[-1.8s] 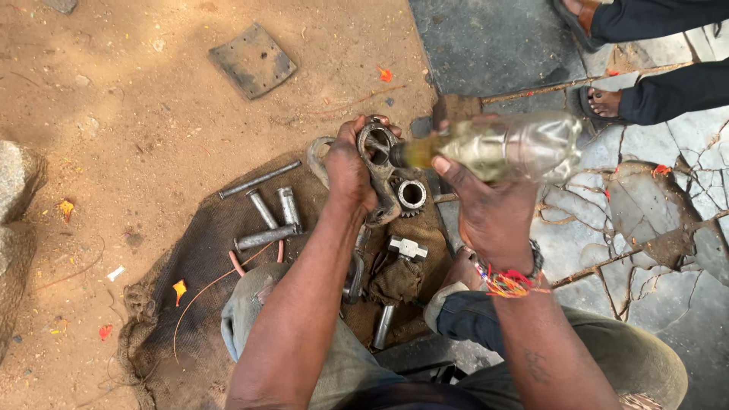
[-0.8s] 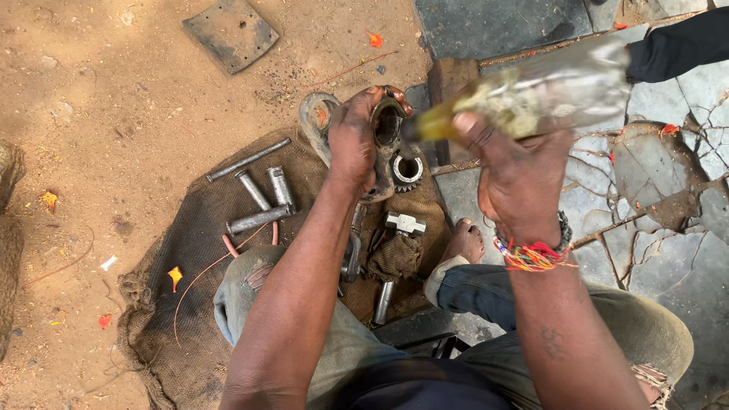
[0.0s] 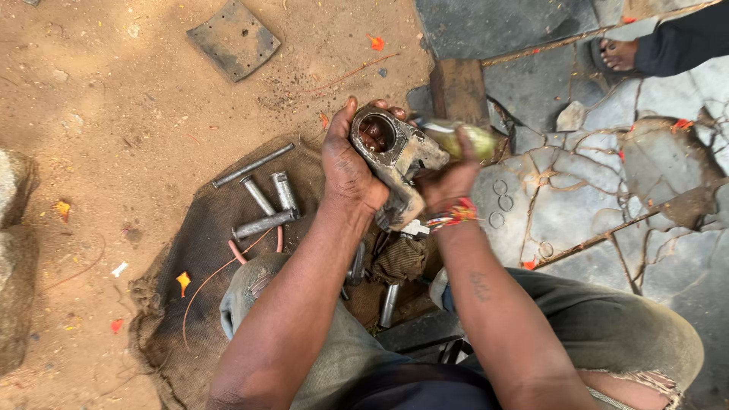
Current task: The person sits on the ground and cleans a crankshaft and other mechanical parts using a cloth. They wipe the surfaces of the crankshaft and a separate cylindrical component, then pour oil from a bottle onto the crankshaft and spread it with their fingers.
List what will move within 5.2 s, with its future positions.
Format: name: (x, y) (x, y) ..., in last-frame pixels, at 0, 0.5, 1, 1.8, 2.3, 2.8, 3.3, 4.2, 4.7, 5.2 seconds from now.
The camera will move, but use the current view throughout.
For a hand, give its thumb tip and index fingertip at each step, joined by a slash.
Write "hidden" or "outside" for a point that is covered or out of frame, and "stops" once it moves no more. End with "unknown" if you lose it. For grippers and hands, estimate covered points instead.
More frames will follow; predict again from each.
clear plastic bottle of yellow oil: (458, 139) (453, 149) (485, 119) (483, 177) (503, 155) (517, 154) (554, 146) (475, 185) (482, 187) (482, 187)
metal fork bracket with round bores: (393, 162) (407, 193) (394, 158) (352, 143) (351, 134) (341, 127) (367, 138) (362, 163) (360, 172) (346, 148)
left hand: (349, 101)/(381, 103) (420, 212)/(385, 162) (371, 156)/(399, 151) (319, 116)/(359, 108) (336, 109)/(353, 102) (391, 126)/(388, 124) (363, 122)/(370, 112) (362, 151)/(372, 149) (360, 157)/(373, 157) (375, 171)/(372, 165)
right hand: (462, 129)/(442, 122) (442, 153)/(415, 151) (483, 107)/(463, 109) (426, 180)/(457, 140) (442, 166)/(467, 125) (440, 175)/(463, 138) (554, 134)/(534, 137) (472, 191)/(483, 176) (381, 258)/(372, 247) (394, 196)/(391, 191)

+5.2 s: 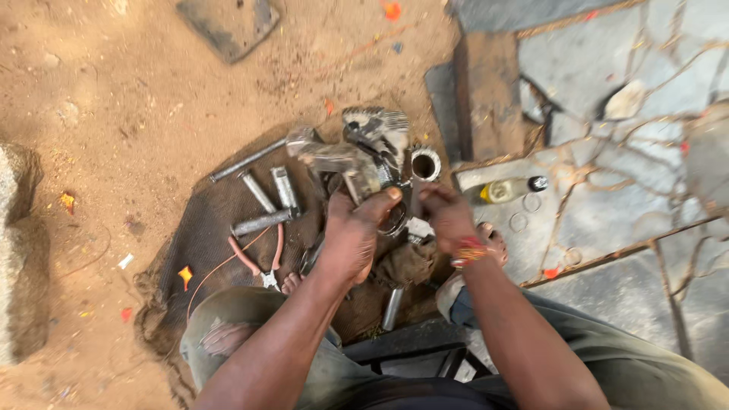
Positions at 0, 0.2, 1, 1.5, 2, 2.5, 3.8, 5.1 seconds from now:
metal fork bracket with round bores: (362, 162) (383, 139) (409, 175) (416, 187) (402, 214) (417, 220) (400, 237) outside
small dark cloth scrap: (421, 200) (465, 193) (465, 225) (464, 217) (463, 223) (445, 223) hidden outside
left hand: (395, 193)/(394, 181) (418, 188)/(411, 171) (413, 174)/(420, 173) (409, 178)/(434, 169) (432, 228)/(425, 235) (418, 249)/(406, 238) (359, 241)/(340, 229) (600, 297)/outside
right hand: (423, 199)/(420, 192) (474, 208)/(477, 197) (469, 241)/(468, 232) (475, 217)/(480, 210) (469, 238)/(472, 231) (448, 231)/(451, 224) (409, 252)/(427, 196) outside

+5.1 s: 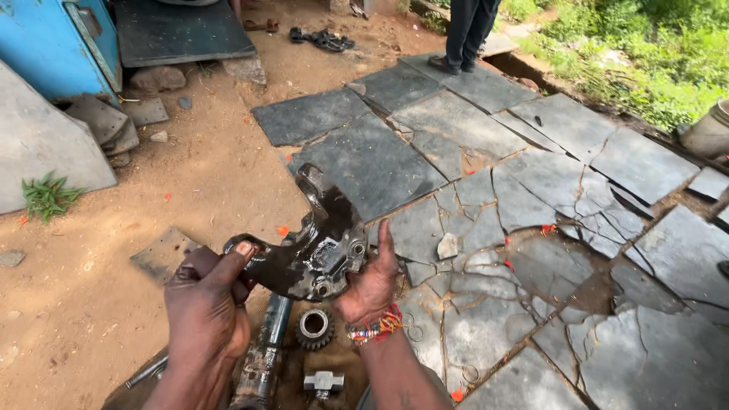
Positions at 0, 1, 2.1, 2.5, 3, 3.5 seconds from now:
metal fork bracket with round bores: (310, 253) (351, 303) (357, 307) (353, 315) stops
small dark cloth scrap: (203, 262) (242, 299) (303, 301) (295, 309) (287, 313) (293, 307)
left hand: (242, 239)/(214, 264) (274, 289)/(273, 298) (305, 324)/(304, 296) (299, 328)/(291, 300) (297, 321)/(285, 314) (304, 336)/(290, 333)
right hand: (387, 216)/(340, 202) (361, 295)/(357, 301) (360, 297)/(358, 289) (353, 303)/(348, 289) stops

